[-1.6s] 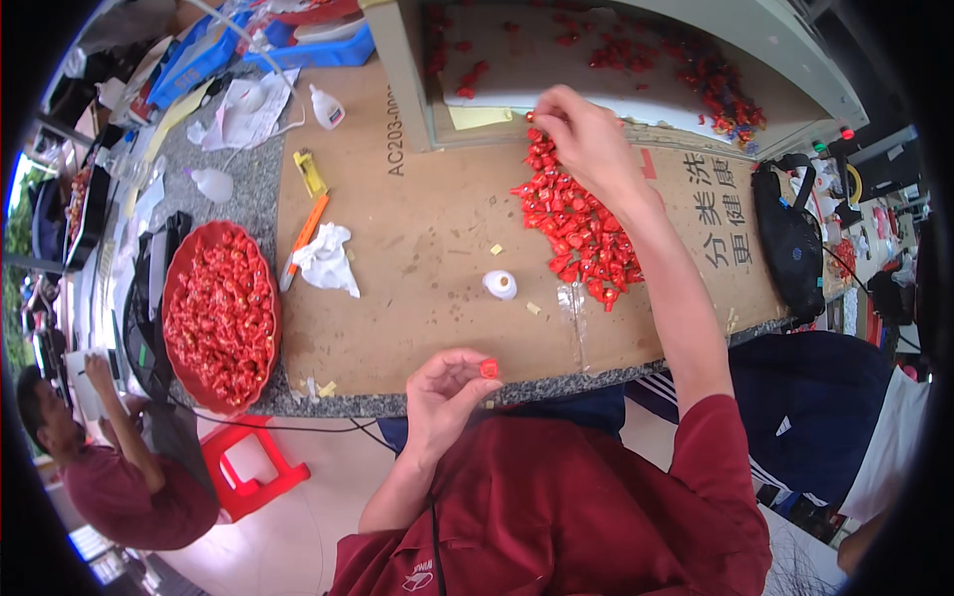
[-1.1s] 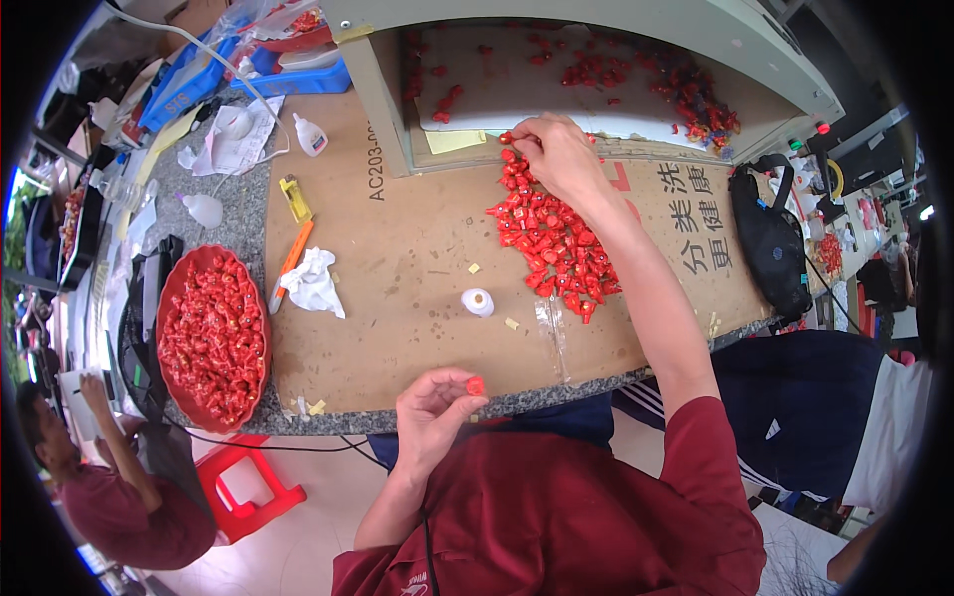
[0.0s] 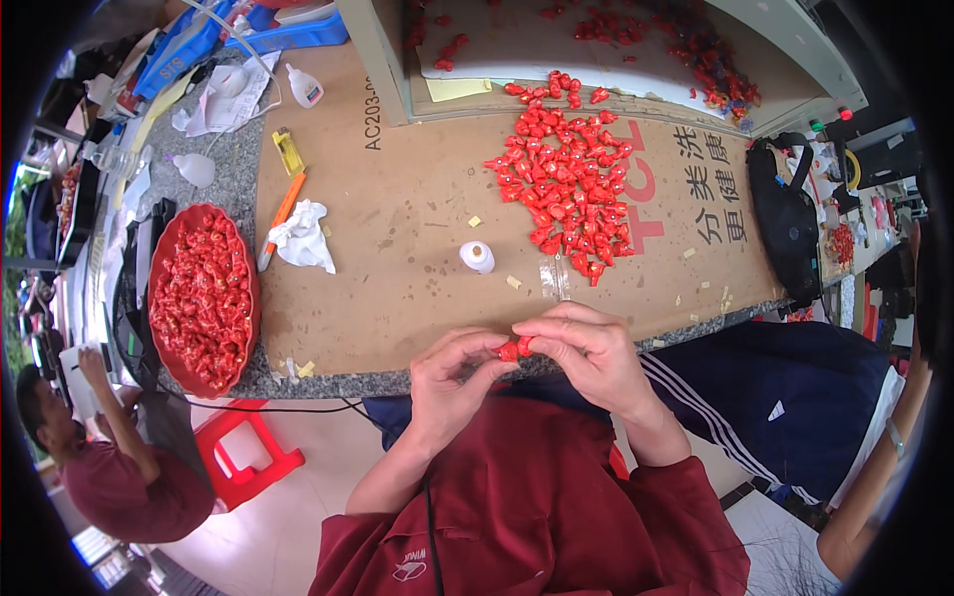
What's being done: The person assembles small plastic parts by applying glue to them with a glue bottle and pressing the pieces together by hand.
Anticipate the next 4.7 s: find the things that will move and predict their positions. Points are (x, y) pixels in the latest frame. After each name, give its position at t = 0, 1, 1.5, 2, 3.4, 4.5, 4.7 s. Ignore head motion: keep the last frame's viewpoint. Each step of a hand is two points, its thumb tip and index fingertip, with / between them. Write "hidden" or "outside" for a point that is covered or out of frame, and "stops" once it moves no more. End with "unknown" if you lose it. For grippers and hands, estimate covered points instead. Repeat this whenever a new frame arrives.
crumpled white tissue: (303, 237) (303, 237) (303, 237) (303, 237) (360, 330) (349, 251) (349, 251)
small red plastic part: (507, 352) (509, 369) (489, 371) (398, 370) (372, 365) (468, 385) (475, 381)
small red plastic part: (525, 346) (518, 362) (497, 362) (402, 358) (383, 360) (478, 381) (485, 378)
left hand: (508, 361)/(500, 339) (502, 375)/(503, 357) (482, 377)/(480, 359) (401, 377)/(387, 361) (387, 364)/(339, 326) (462, 386)/(457, 379) (467, 384)/(462, 377)
right hand: (535, 343)/(524, 325) (522, 369)/(512, 349) (501, 371)/(490, 351) (410, 365)/(393, 351) (381, 339)/(386, 327) (487, 383)/(485, 372) (491, 383)/(490, 371)

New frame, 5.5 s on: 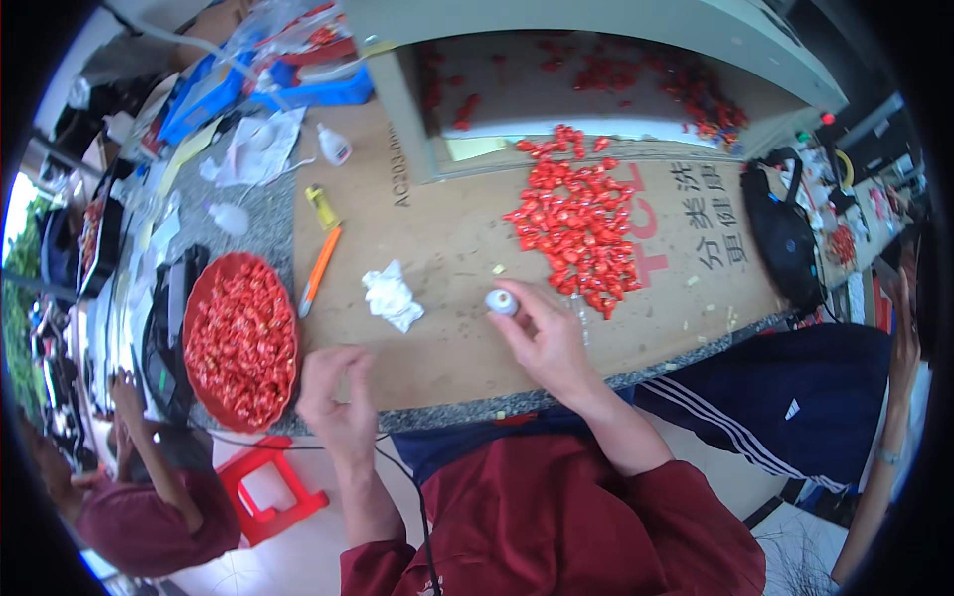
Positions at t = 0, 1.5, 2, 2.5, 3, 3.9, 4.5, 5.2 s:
small white glue bottle with yellow nozzle: (502, 302) (580, 379) (567, 388) (567, 387) (567, 387) (569, 386) (572, 394) (579, 386)
left hand: (362, 359)/(351, 347) (496, 378)/(490, 352) (498, 382)/(495, 359) stops
right hand: (505, 318)/(512, 284) (564, 390)/(573, 356) (545, 404)/(552, 368) (544, 402)/(551, 366) (545, 403)/(551, 367) (546, 400)/(552, 365) (550, 407)/(556, 373) (556, 398)/(561, 363)

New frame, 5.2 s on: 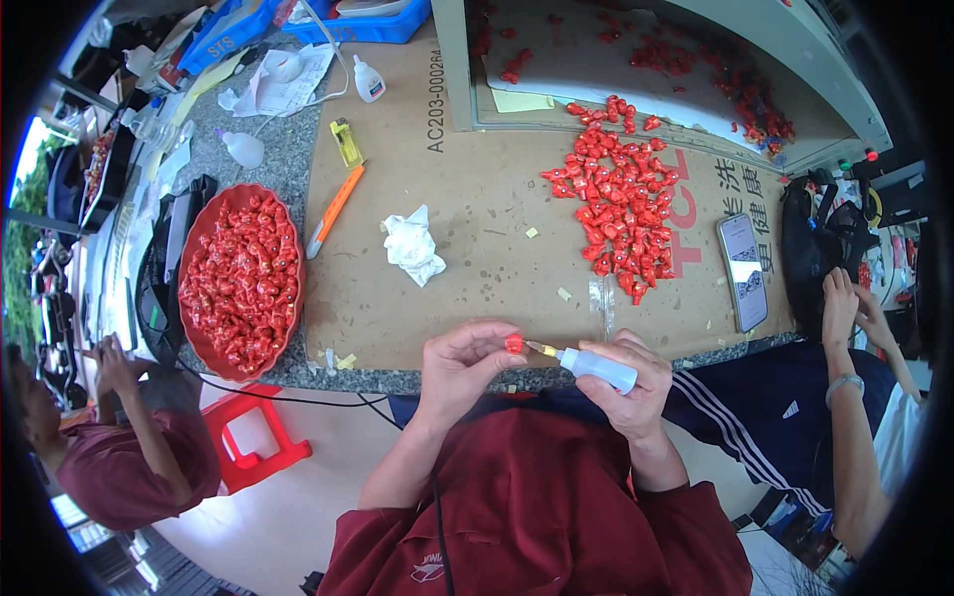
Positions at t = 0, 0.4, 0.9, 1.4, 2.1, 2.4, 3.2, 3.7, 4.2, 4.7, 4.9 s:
small white glue bottle with yellow nozzle: (601, 370) (593, 365) (527, 271) (494, 241) (530, 247) stops
small red plastic part: (514, 344) (514, 346) (468, 342) (451, 334) (424, 332) (430, 338) (487, 354) (504, 341) (507, 346) (514, 342) (529, 351)
small red plastic part: (508, 77) (508, 77) (508, 77) (508, 77) (508, 77) (508, 77) (508, 77) (508, 77) (538, 143) (578, 256) (565, 343)
left hand: (514, 355)/(513, 328) (513, 353)/(508, 325) (477, 351)/(464, 326) (463, 349)/(450, 323) (431, 333)/(428, 312) (443, 343)/(434, 319) (495, 365)/(482, 339) (507, 356)/(502, 329) (508, 356)/(504, 332) (513, 354)/(510, 328) (529, 363)/(528, 340)
right hand: (573, 379)/(586, 343) (565, 374)/(578, 340) (522, 281)/(529, 249) (485, 261)/(495, 219) (582, 256)/(592, 234) (549, 235)/(553, 216) (568, 196)/(564, 188) (578, 196)/(580, 178) (517, 81)/(509, 79) (589, 255)/(580, 236) (576, 347)/(568, 329)

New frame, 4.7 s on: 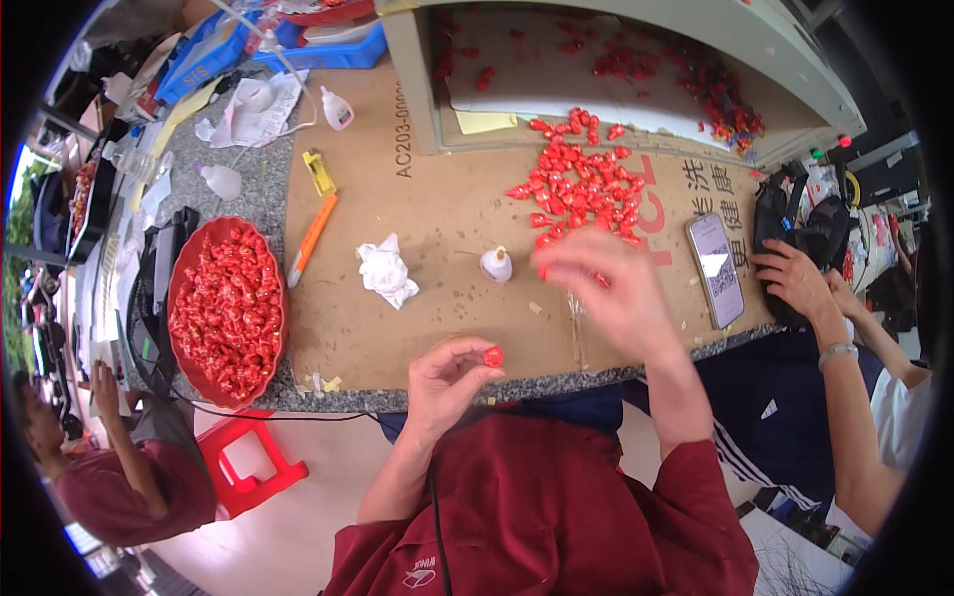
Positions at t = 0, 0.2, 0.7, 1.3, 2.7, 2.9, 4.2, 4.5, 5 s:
small white glue bottle with yellow nozzle: (498, 265) (498, 265) (498, 265) (498, 265) (498, 265) (498, 265) (573, 330) (559, 344) (578, 380)
small red plastic part: (492, 356) (508, 363) (516, 364) (523, 377) (461, 361) (291, 316) hidden hidden hidden
small red plastic part: (544, 273) (538, 355) (531, 353) (533, 368) (470, 352) (296, 304) hidden hidden hidden
small red plastic part: hidden hidden hidden hidden hidden hidden (532, 356) (497, 361) (500, 360)
left hand: (492, 367)/(487, 343) (508, 375)/(506, 353) (519, 374)/(512, 354) (522, 380)/(513, 369) (463, 367)/(452, 351) (308, 324)/(288, 314) (535, 376)/(533, 337) (508, 371)/(501, 346) (501, 369)/(497, 347)
right hand: (557, 270)/(547, 252) (550, 358)/(541, 342) (540, 356)/(531, 343) (537, 373)/(532, 361) (524, 338)/(532, 310) (505, 280)/(521, 244) (548, 349)/(549, 324) (541, 361)/(542, 325) (552, 397)/(565, 357)

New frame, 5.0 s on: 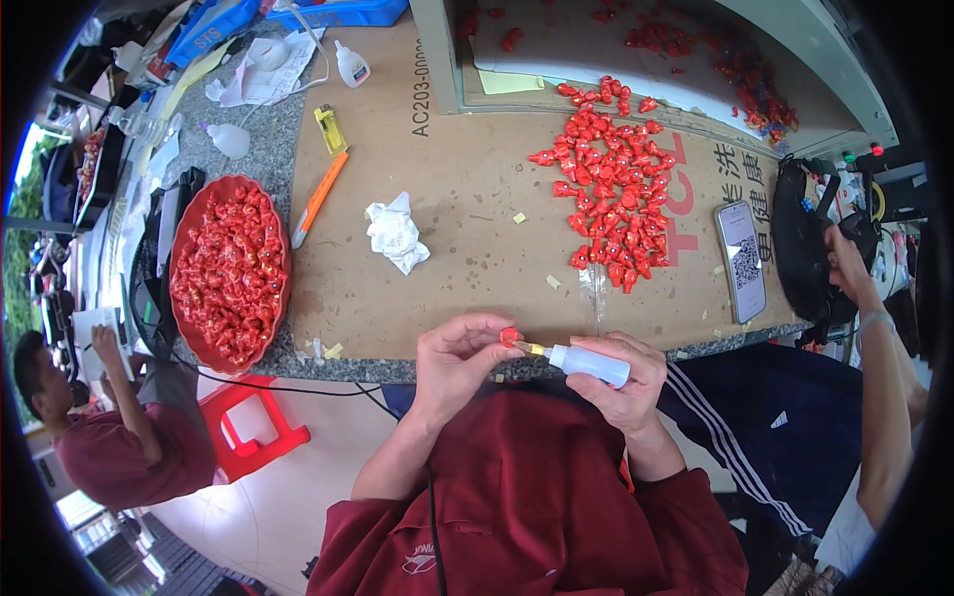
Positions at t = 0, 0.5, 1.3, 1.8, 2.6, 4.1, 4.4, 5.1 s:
small white glue bottle with yellow nozzle: (592, 365) (590, 356) (594, 357) (595, 361) (596, 356) (511, 255) stops
small red plastic part: (510, 337) (510, 336) (506, 332) (506, 331) (507, 334) (488, 334) (493, 334) (542, 357)
small red plastic part: (566, 89) (566, 89) (566, 89) (566, 89) (566, 89) (566, 89) (573, 90) (568, 352)
left hand: (509, 346)/(507, 322) (510, 345)/(508, 321) (507, 342)/(503, 320) (507, 340)/(502, 317) (509, 345)/(503, 319) (496, 347)/(488, 322) (499, 347)/(491, 322) (535, 371)/(543, 342)
right hand: (563, 381)/(579, 338) (562, 370)/(573, 331) (566, 372)/(579, 333) (567, 376)/(580, 338) (567, 370)/(582, 334) (522, 270)/(531, 225) (577, 99)/(577, 84) (581, 353)/(575, 342)

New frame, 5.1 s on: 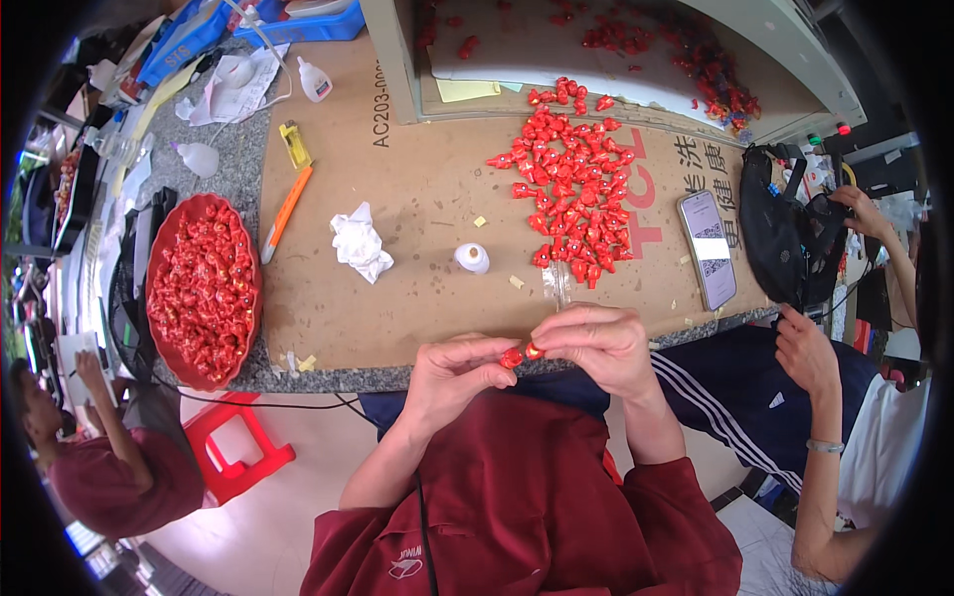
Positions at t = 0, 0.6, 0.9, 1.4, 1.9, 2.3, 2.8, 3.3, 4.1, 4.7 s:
small white glue bottle with yellow nozzle: (471, 258) (471, 258) (471, 258) (471, 258) (471, 258) (471, 258) (471, 258) (471, 258) (621, 300) (543, 328)
small red plastic part: (511, 358) (507, 363) (511, 366) (511, 375) (504, 372) (494, 369) (483, 366) (390, 336) hidden hidden
small red plastic part: (534, 350) (522, 355) (519, 357) (518, 366) (512, 364) (502, 361) (488, 358) (392, 325) hidden hidden
small red plastic part: hidden hidden hidden hidden hidden hidden hidden hidden (534, 257) (497, 335)
left hand: (505, 372)/(511, 343) (512, 373)/(511, 347) (508, 373)/(506, 356) (506, 378)/(505, 363) (501, 377)/(499, 362) (492, 374)/(488, 360) (480, 369)/(479, 354) (387, 346)/(371, 328) (537, 270)/(533, 242) (502, 341)/(497, 322)
right hand: (548, 350)/(540, 340) (533, 362)/(526, 345) (526, 364)/(523, 347) (526, 372)/(525, 358) (521, 371)/(520, 356) (512, 367)/(510, 353) (502, 362)/(496, 349) (512, 314)/(520, 278) (599, 305)/(615, 276) (520, 338)/(524, 308)

